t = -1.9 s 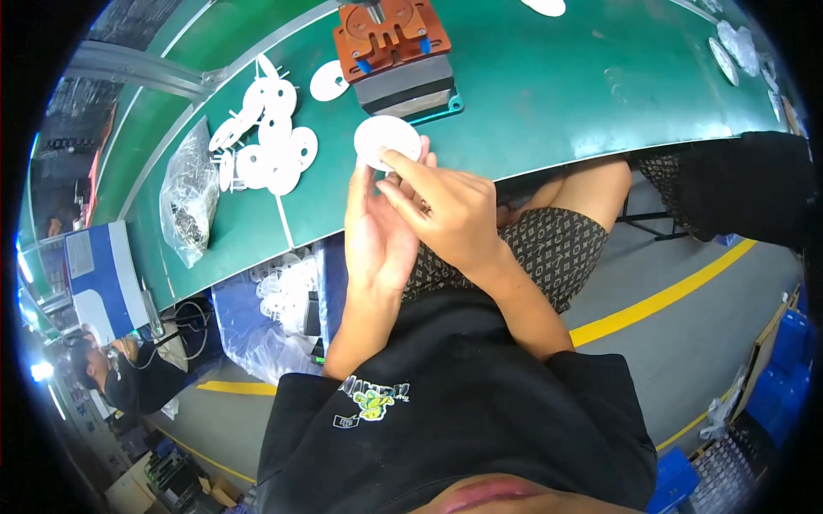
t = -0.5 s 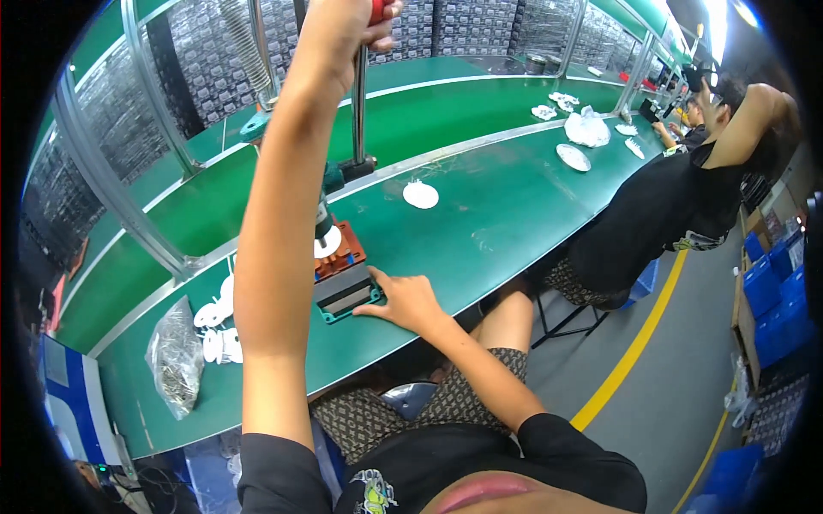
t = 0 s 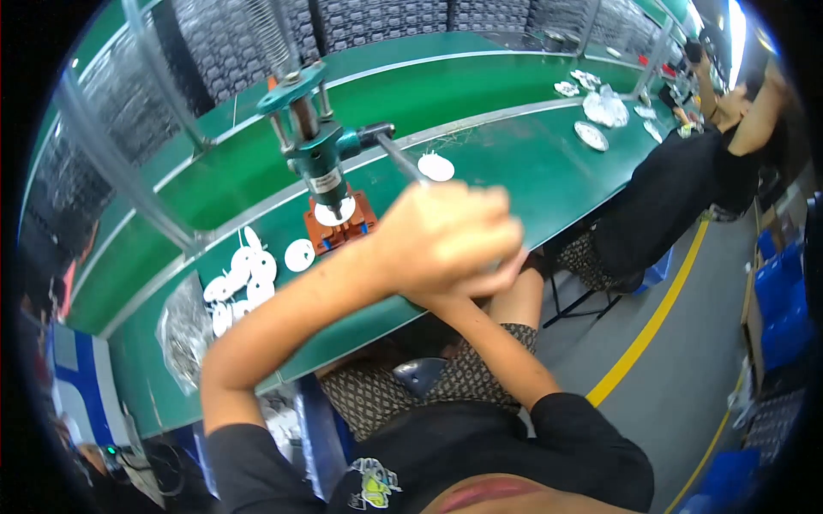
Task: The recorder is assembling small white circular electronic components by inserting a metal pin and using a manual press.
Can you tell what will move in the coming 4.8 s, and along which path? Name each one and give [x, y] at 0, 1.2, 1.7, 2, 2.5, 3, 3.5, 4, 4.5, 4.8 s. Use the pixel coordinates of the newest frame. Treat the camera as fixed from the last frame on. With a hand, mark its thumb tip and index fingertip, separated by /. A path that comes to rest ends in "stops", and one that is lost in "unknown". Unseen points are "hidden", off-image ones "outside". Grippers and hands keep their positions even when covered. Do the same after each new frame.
white plastic disc: [334, 209] [323, 200] [325, 203] [317, 220] [362, 269] [446, 170] [439, 170] stops
white plastic disc: hidden hidden hidden hidden hidden hidden [268, 312] [264, 317] [322, 325] [327, 319]
press lever with red knob: [414, 170] [356, 46] [356, 46] [356, 46] [356, 46] [356, 46] [356, 46] hidden hidden hidden
bunch of metal pins: hidden hidden [431, 258] [426, 260] hidden hidden hidden hidden [409, 378] [404, 372]
left hand: [499, 237]/[483, 231] [314, 223]/[324, 194] [329, 229]/[325, 194] [326, 238]/[319, 208] [347, 271]/[352, 268] [295, 324]/[277, 303] [285, 328]/[264, 310] [263, 327]/[258, 321] [295, 322]/[297, 322] [302, 316]/[297, 309]
right hand: [366, 286]/[384, 246] [471, 218]/[459, 203] [427, 228]/[409, 223] [426, 233]/[401, 230] [367, 300]/[386, 249] [441, 185]/[462, 169] [483, 187]/[480, 208] [438, 362]/[441, 367] [402, 359]/[384, 362] [402, 344]/[383, 357]

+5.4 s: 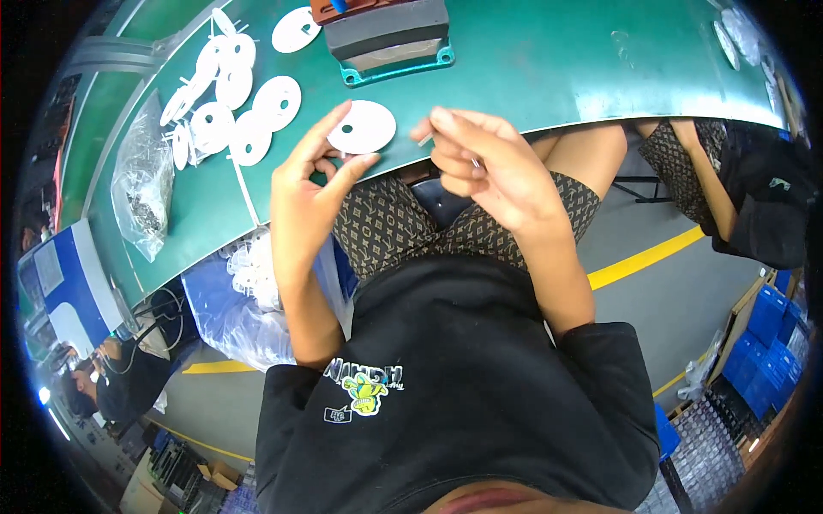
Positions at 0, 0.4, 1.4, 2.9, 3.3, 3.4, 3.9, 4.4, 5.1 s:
white plastic disc: [361, 127] [390, 107] [367, 114] [369, 106] [358, 6] outside outside stops
left hand: [371, 163]/[344, 107] [389, 154]/[353, 98] [404, 139]/[369, 106] [343, 133]/[339, 106] [349, 47]/[366, 15] [350, 22]/outside unknown
right hand: [440, 118]/[414, 141] [386, 91]/[383, 96] [389, 98]/[391, 97] [397, 78]/[383, 76] [474, 55]/[448, 48] [469, 55]/[442, 51] [393, 75]/[446, 25] [392, 63]/[435, 27] [396, 62]/[443, 31]

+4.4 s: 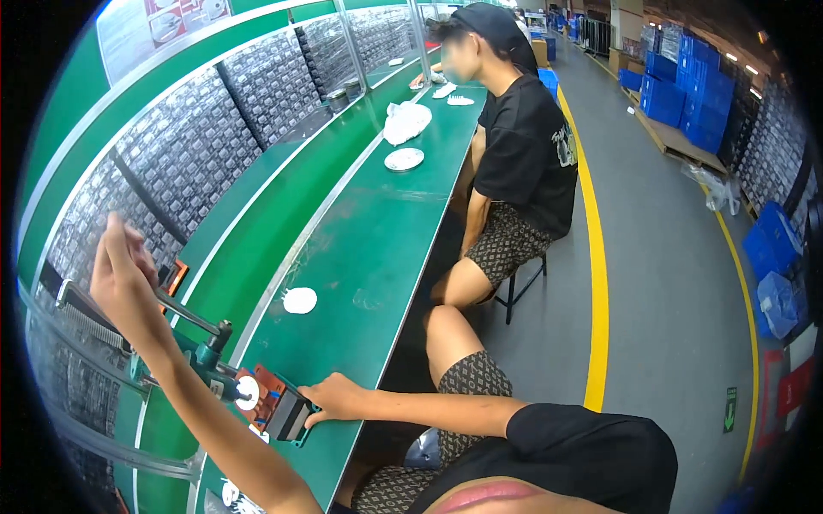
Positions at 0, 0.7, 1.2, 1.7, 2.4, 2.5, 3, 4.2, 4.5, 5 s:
white plastic disc: [246, 392] [246, 392] [246, 392] [246, 398] [250, 433] [258, 456] [306, 440] [292, 319] [293, 319] [287, 331]
press lever with red knob: [176, 308] [185, 322] [192, 332] [192, 332] [192, 332] [192, 332] hidden hidden hidden hidden
left hand: [113, 223]/[137, 248] [154, 307]/[182, 308] [100, 364]/[105, 317] [267, 419]/[239, 404] [267, 434]/[240, 422] [280, 458]/[258, 446] [319, 450]/[313, 435] outside outside [342, 486]/[363, 482]
right hand: [309, 430]/[307, 394] [306, 431]/[308, 397] [310, 431]/[307, 397] [314, 435]/[308, 401] [313, 438]/[305, 406] [315, 445]/[302, 406] [337, 438]/[303, 408] [307, 316]/[316, 274] [305, 311]/[313, 268] [303, 309]/[316, 270]

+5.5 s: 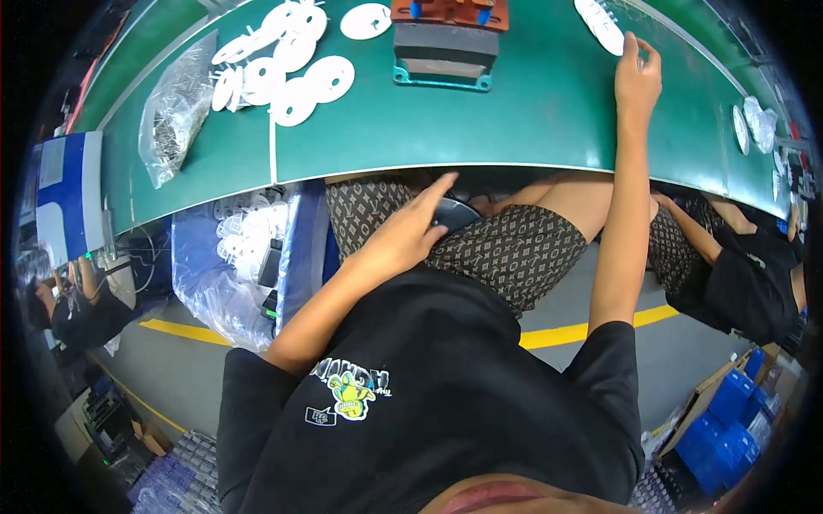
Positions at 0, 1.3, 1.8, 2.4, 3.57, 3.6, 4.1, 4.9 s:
white plastic disc: [329, 78] [329, 78] [329, 78] [351, 111] [469, 226] [469, 226] [470, 229] [425, 288]
bunch of metal pins: hidden [523, 224] hidden hidden [537, 255] [537, 254] [538, 259] hidden
left hand: [440, 200]/[442, 199] [418, 237]/[412, 221] [374, 141]/[367, 122] [319, 85]/[329, 75] [481, 221]/[484, 205] [481, 221]/[484, 205] [482, 224]/[486, 206] [425, 292]/[466, 221]
right hand: [625, 35]/[633, 43] [542, 197]/[525, 189] [506, 221]/[488, 215] [481, 219]/[459, 217] [507, 214]/[515, 210] [508, 214]/[516, 210] [505, 218]/[516, 215] [446, 297]/[440, 273]

